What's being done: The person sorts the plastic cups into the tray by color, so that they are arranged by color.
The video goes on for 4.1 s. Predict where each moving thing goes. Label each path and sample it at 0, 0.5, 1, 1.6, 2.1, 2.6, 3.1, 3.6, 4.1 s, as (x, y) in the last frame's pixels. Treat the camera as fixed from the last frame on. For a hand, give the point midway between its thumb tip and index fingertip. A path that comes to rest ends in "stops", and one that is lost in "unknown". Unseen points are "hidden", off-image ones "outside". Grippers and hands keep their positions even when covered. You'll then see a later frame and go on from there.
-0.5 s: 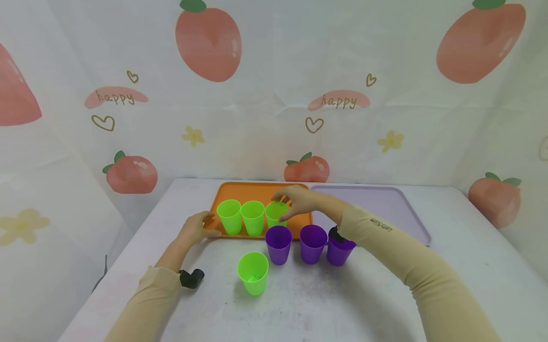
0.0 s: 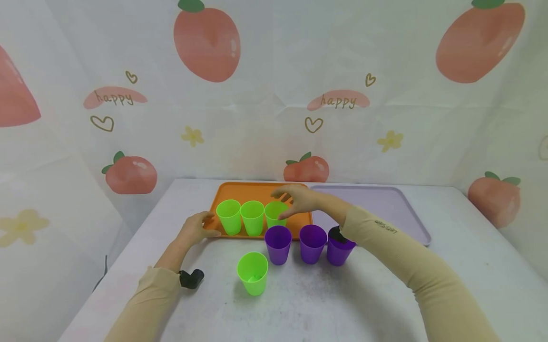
right hand: (272, 209) (277, 200) (287, 211) (288, 233) (282, 254) (267, 268) (256, 272) (250, 270) (248, 269)

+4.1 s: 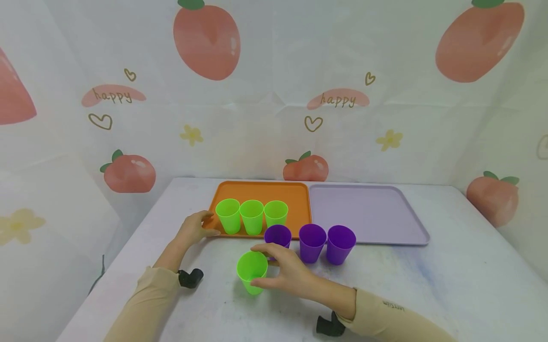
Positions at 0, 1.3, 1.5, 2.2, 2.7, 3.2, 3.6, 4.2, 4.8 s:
green plastic cup: (253, 273) (265, 269) (274, 263) (286, 253) (297, 239) (303, 224) (307, 216) (310, 208) (310, 204)
right hand: (247, 268) (261, 265) (269, 261) (284, 250) (296, 237) (303, 221) (308, 212) (311, 203) (312, 199)

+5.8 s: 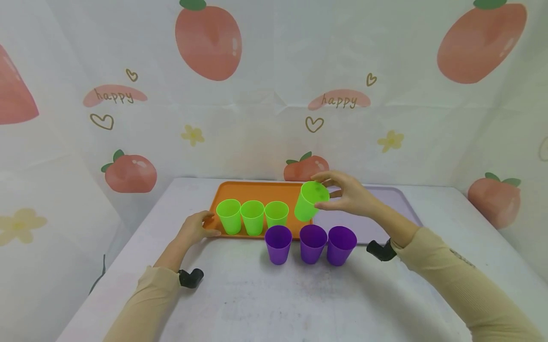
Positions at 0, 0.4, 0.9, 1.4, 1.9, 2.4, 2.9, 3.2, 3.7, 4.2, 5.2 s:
green plastic cup: (312, 200) (311, 200) (310, 206) (308, 210) (305, 213) (303, 216) stops
right hand: (313, 193) (312, 194) (311, 199) (306, 203) (303, 208) (301, 211) (300, 212) (301, 210) (315, 202) (339, 203) (409, 219)

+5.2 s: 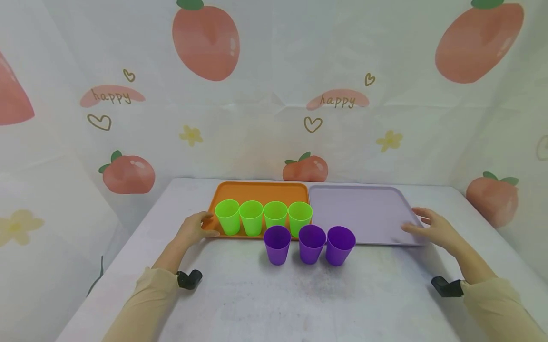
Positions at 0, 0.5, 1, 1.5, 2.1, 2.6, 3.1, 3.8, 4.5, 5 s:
purple plastic cup: (277, 245) (277, 245) (277, 245) (277, 245) (277, 245) (277, 245) (277, 245) (276, 243) (278, 237) (281, 230)
left hand: (211, 227) (211, 226) (206, 211) (233, 203) (279, 237) (281, 243) (280, 243) (280, 241) (283, 236) (285, 229)
right hand: (408, 219) (413, 231) stops

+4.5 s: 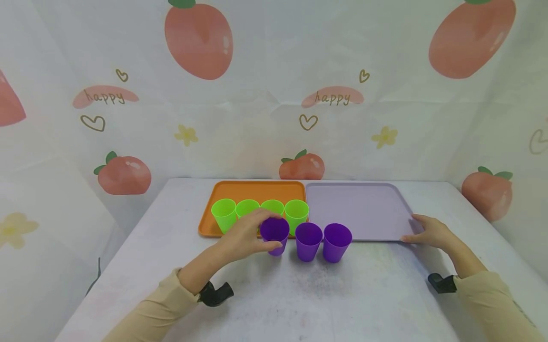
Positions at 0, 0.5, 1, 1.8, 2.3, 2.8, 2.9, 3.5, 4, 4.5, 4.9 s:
purple plastic cup: (275, 236) (277, 228) (282, 214) (301, 197) (318, 199) (327, 208) (328, 210) (330, 213) stops
left hand: (279, 234) (281, 227) (285, 214) (304, 195) (322, 198) (332, 207) (333, 209) (335, 214) (335, 216) (335, 214) (332, 210)

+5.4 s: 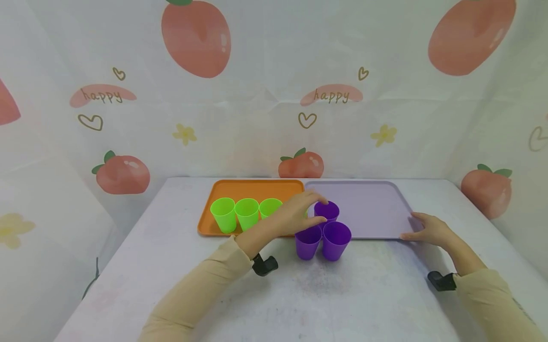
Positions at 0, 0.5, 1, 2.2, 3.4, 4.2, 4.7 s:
purple plastic cup: (307, 242) (307, 242) (307, 242) (308, 240) (308, 238) (308, 233) (310, 226)
left hand: (325, 214) (318, 229) (310, 235) (310, 237) (311, 235) (310, 231) (312, 224)

